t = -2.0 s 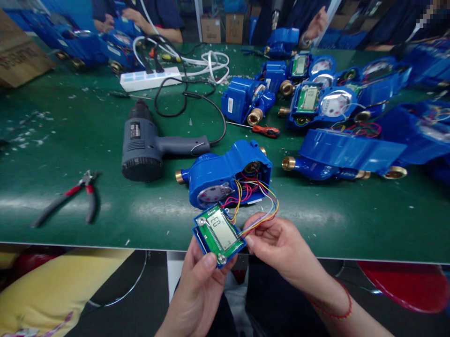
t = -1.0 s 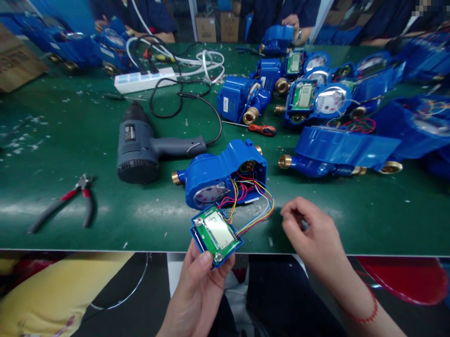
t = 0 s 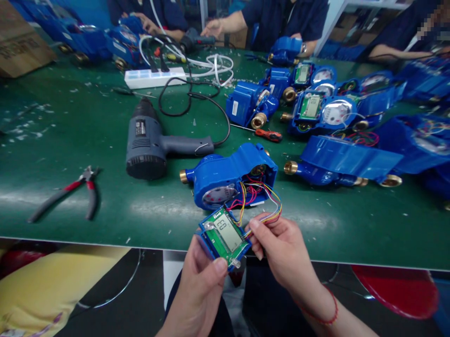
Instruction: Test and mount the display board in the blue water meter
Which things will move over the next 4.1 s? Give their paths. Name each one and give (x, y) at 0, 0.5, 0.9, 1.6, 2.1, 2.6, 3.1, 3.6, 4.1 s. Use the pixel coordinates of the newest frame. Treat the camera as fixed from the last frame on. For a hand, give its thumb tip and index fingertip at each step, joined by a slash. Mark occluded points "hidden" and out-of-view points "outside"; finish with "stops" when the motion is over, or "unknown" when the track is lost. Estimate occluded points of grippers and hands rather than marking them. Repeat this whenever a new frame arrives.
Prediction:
blue water meter: (231, 177) (231, 177) (231, 177) (231, 177) (231, 177) (231, 177) (231, 177) (225, 180) (197, 173)
green LCD display board in blue holder: (224, 237) (225, 235) (223, 236) (229, 232) (246, 227) (227, 230) (227, 240) (220, 234) (243, 223)
left hand: (230, 252)/(220, 218) (226, 249)/(220, 217) (225, 253)/(214, 212) (221, 249)/(210, 214) (220, 241)/(206, 204) (140, 135)/(153, 130) (226, 254)/(209, 228) (193, 218)/(197, 215) (228, 212)/(224, 217)
right hand: (246, 218)/(246, 231) (261, 206)/(248, 225) (246, 224)/(248, 235) (256, 222)/(247, 233) (271, 219)/(253, 231) (233, 225)/(237, 232) (273, 208)/(267, 213) (250, 176)/(244, 148) (215, 164)/(212, 133)

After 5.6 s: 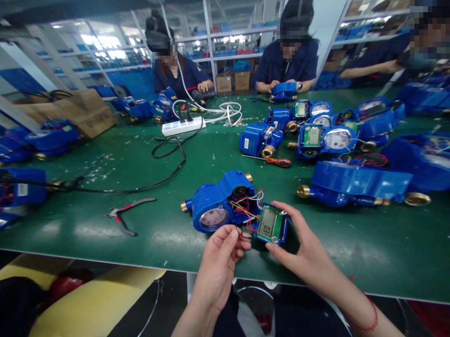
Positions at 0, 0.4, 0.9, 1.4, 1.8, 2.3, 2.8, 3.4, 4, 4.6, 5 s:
green LCD display board in blue holder: (271, 224) (270, 215) (265, 225) (265, 225) (265, 225) (265, 225) (265, 225) (265, 225) (265, 225) (255, 229) (255, 233)
left hand: (243, 227)/(241, 232) (244, 226)/(243, 227) (251, 228)/(255, 221) (240, 227)/(250, 224) (246, 216)/(254, 220) (244, 218)/(253, 219) (242, 221)/(249, 223) (244, 222)/(249, 226) (239, 223)/(246, 227) (225, 230)/(230, 233) (232, 229)/(230, 226)
right hand: (270, 239)/(274, 205) (250, 237)/(247, 233) (253, 224)/(254, 233) (259, 216)/(260, 225) (261, 219)/(259, 227) (252, 217)/(250, 225) (292, 214)/(288, 227) (250, 223)/(248, 228) (280, 254)/(279, 267) (244, 248)/(241, 256) (247, 253)/(244, 260)

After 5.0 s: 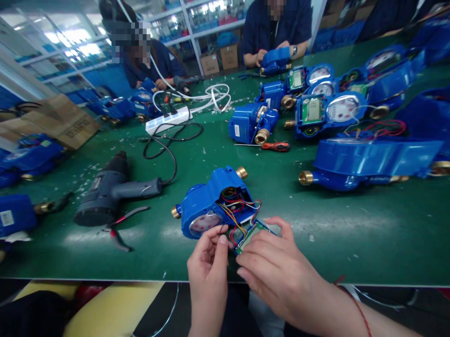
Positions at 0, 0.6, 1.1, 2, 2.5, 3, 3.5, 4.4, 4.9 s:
blue water meter: (213, 203) (213, 203) (213, 203) (213, 203) (213, 203) (213, 203) (213, 203) (192, 212) (193, 216)
green LCD display board in blue holder: (253, 237) (252, 253) (252, 253) (252, 253) (252, 253) (252, 253) (261, 241) (243, 212) (241, 210)
left hand: (228, 234)/(226, 229) (228, 232)/(232, 244) (228, 228)/(232, 239) (227, 233)/(232, 238) (225, 236)/(233, 232) (228, 238)/(231, 245) (205, 248)/(202, 250) (199, 218)/(174, 206) unknown
right hand: (244, 264)/(243, 271) (227, 228)/(237, 231) (236, 230)/(235, 231) (230, 228)/(240, 230) (255, 282)/(274, 303) (250, 217)/(249, 226) (266, 247)/(260, 218) (262, 217)/(248, 190) (357, 184)/(369, 162)

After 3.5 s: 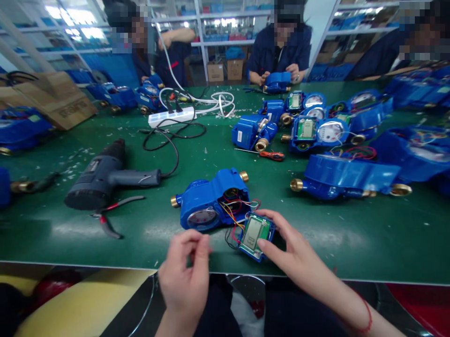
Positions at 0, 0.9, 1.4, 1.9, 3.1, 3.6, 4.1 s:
blue water meter: (211, 200) (193, 204) (195, 207) stops
green LCD display board in blue holder: (255, 235) (240, 208) stops
blue water meter: (347, 177) (347, 177) (352, 185) (377, 205) (433, 223) (379, 210) (292, 163)
left hand: (204, 237)/(201, 238) (199, 210)/(174, 198) unknown
right hand: (259, 240)/(255, 215) (258, 214)/(249, 188) (337, 193)/(348, 176) (384, 241)/(386, 221) unknown

